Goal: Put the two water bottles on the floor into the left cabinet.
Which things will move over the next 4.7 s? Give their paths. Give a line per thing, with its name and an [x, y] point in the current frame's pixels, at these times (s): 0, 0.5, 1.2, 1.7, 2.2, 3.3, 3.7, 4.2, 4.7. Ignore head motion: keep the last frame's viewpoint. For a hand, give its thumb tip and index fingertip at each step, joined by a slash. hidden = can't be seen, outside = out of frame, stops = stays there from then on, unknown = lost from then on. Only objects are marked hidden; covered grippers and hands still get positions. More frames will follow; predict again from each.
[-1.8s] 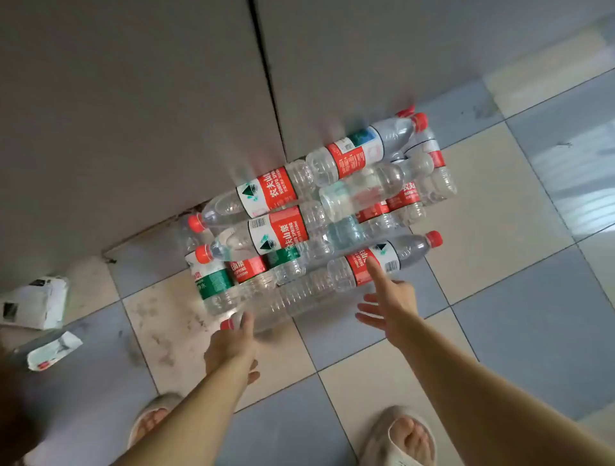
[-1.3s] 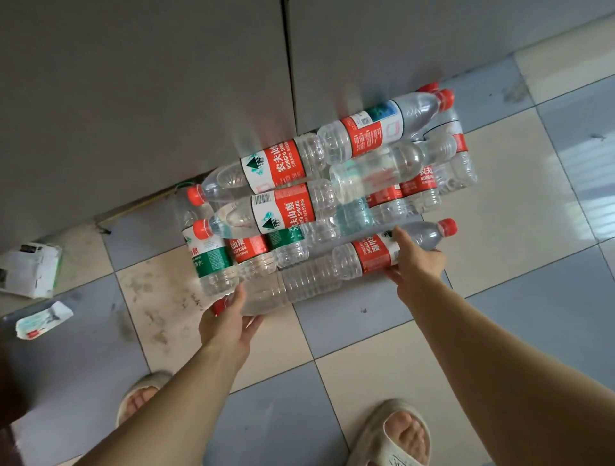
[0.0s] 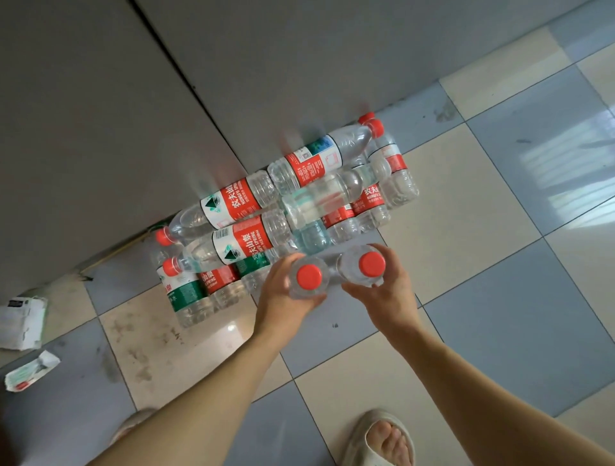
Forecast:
unlabeled clear bottle with red cap: [307, 276] [259, 258] hidden hidden hidden hidden hidden hidden hidden
red-label water bottle with red cap: [360, 266] [395, 243] hidden hidden hidden hidden hidden hidden hidden
left hand: [328, 296]/[317, 258] [301, 305]/[263, 231] unknown
right hand: [340, 284]/[360, 250] [339, 286]/[380, 203] unknown

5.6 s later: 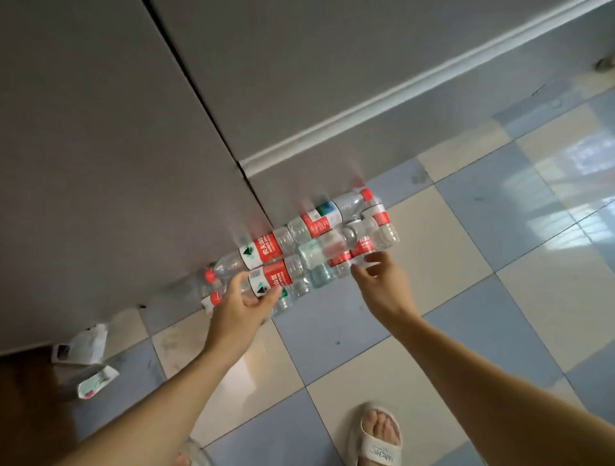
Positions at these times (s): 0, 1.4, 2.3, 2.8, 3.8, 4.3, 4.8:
red-label water bottle with red cap: [261, 281] [260, 281] [332, 304] [327, 306] [275, 226] hidden hidden
clear bottle with white cap: [333, 243] [356, 289] [369, 296] [367, 295] [416, 213] hidden hidden
left hand: [281, 284]/[260, 275] [252, 271]/[261, 290] [345, 313]/[334, 294] [350, 320]/[328, 292] [333, 291]/[289, 246] unknown
right hand: [353, 262]/[360, 256] [349, 278]/[358, 276] [359, 307]/[372, 285] [354, 312]/[366, 282] [378, 279]/[403, 176] unknown

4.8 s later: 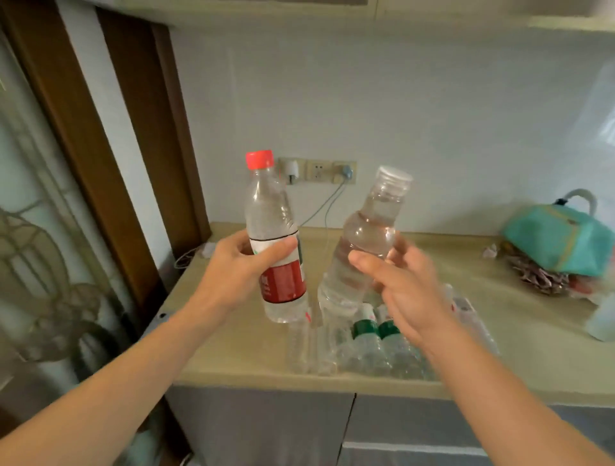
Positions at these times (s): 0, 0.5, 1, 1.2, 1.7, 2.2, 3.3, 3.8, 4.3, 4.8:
red-label water bottle with red cap: [275, 240] outside outside outside outside outside hidden hidden hidden hidden
clear bottle with white cap: [361, 248] outside outside outside outside outside hidden hidden hidden hidden
left hand: [293, 239]/[290, 233] outside outside outside outside outside [429, 276]/[422, 277] [372, 463]/outside outside outside
right hand: [349, 261]/[358, 234] outside outside outside outside outside [462, 275]/[468, 255] outside outside outside

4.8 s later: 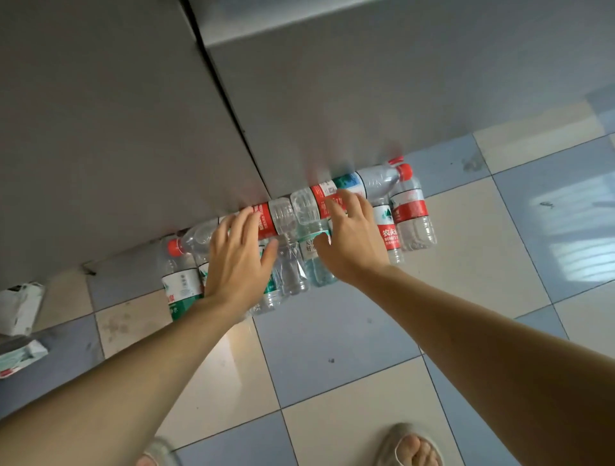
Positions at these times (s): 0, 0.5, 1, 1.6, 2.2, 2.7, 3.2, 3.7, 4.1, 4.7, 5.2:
red-label water bottle with red cap: [234, 229] [240, 247] [246, 267] [290, 277] [323, 321] [307, 316] hidden hidden hidden hidden hidden
red-label water bottle with red cap: [348, 191] [358, 205] [373, 248] [415, 284] [409, 329] [439, 345] hidden hidden hidden hidden hidden
left hand: [275, 237]/[253, 211] [274, 290]/[266, 264] [259, 247]/[264, 269] [318, 310]/[287, 275] [344, 335]/[319, 303] [341, 332]/[312, 301] unknown
right hand: [321, 235]/[327, 196] [332, 277]/[342, 237] [361, 228]/[362, 243] [369, 285]/[401, 258] [370, 316]/[400, 287] [370, 321]/[396, 277] unknown

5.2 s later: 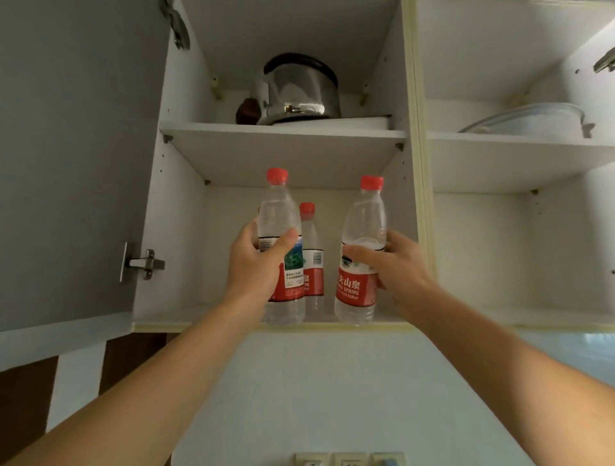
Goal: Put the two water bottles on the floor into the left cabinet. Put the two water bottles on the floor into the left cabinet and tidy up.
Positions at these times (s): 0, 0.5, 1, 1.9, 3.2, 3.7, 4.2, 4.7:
red-label water bottle with red cap: [281, 248] [287, 258] [311, 258] [311, 260] hidden hidden hidden hidden
left hand: [293, 227]/[278, 220] [301, 262]/[282, 248] [326, 266]/[297, 257] [313, 269]/[300, 262] unknown
right hand: [344, 249]/[357, 235] [341, 262]/[357, 243] [351, 273]/[369, 250] [371, 309]/[378, 276] unknown

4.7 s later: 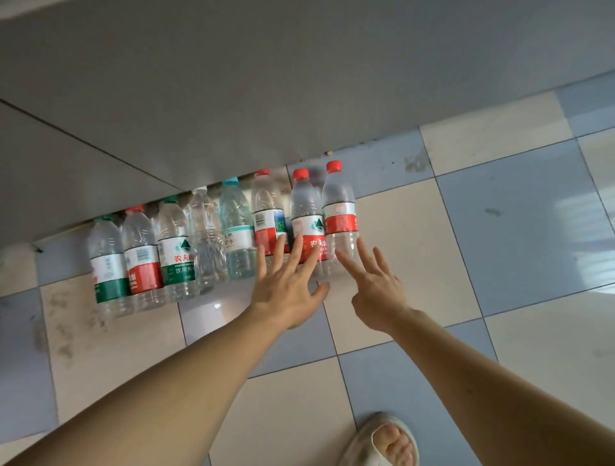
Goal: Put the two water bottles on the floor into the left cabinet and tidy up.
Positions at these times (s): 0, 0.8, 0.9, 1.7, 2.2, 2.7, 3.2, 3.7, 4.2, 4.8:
red-label water bottle with red cap: [308, 227] [321, 265] [320, 267] [329, 234] [329, 232] [325, 228] hidden hidden hidden hidden
red-label water bottle with red cap: [340, 215] [354, 263] [353, 269] [389, 250] [390, 245] [388, 240] hidden hidden hidden hidden
left hand: [330, 278]/[317, 236] [334, 256]/[307, 248] [334, 259]/[308, 246] [344, 251]/[325, 218] [350, 256]/[334, 227] [343, 266]/[326, 230] unknown
right hand: [366, 292]/[340, 243] [337, 261]/[363, 238] [337, 267]/[360, 246] [371, 265]/[400, 236] [362, 263]/[384, 233] [355, 271]/[385, 225] unknown

